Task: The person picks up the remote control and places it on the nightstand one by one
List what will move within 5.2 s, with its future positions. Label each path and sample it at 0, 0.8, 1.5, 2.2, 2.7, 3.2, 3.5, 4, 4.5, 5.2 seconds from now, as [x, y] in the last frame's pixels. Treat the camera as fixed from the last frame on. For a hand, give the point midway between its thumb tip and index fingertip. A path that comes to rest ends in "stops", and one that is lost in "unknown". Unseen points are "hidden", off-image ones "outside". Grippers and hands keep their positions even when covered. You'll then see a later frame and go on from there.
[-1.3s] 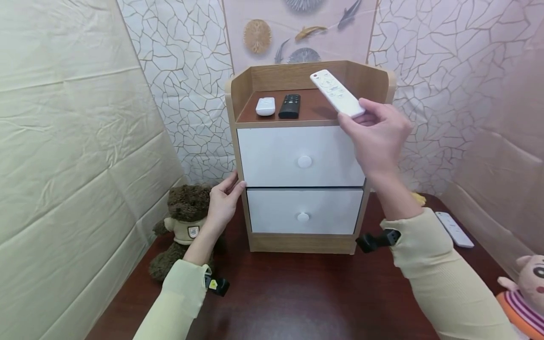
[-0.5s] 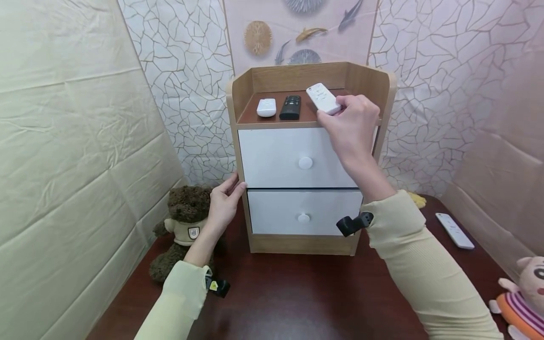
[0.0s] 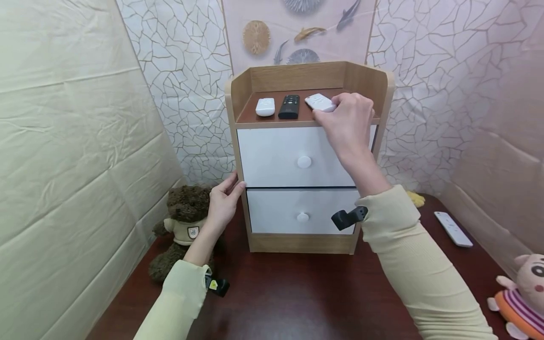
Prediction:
right hand: [327, 106] [323, 110] [386, 112] [450, 171] [448, 204] [458, 224] [465, 233] [463, 239] stops

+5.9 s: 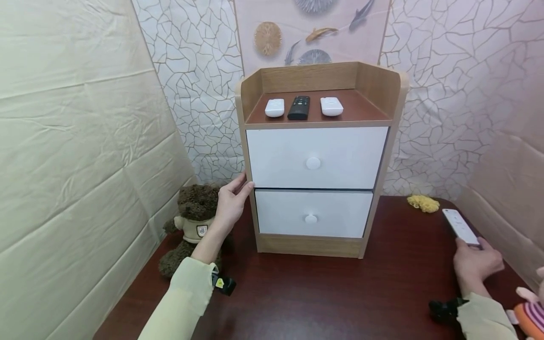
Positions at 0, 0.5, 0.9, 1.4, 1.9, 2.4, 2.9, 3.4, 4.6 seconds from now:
slim white remote control: [461, 228] [457, 211] [456, 195] [455, 181] [458, 165] [459, 149] [427, 117] [386, 100] [359, 101]
right hand: [475, 236] [468, 219] [467, 205] [471, 195] [481, 185] [486, 176] [459, 143] [410, 116] [372, 106]

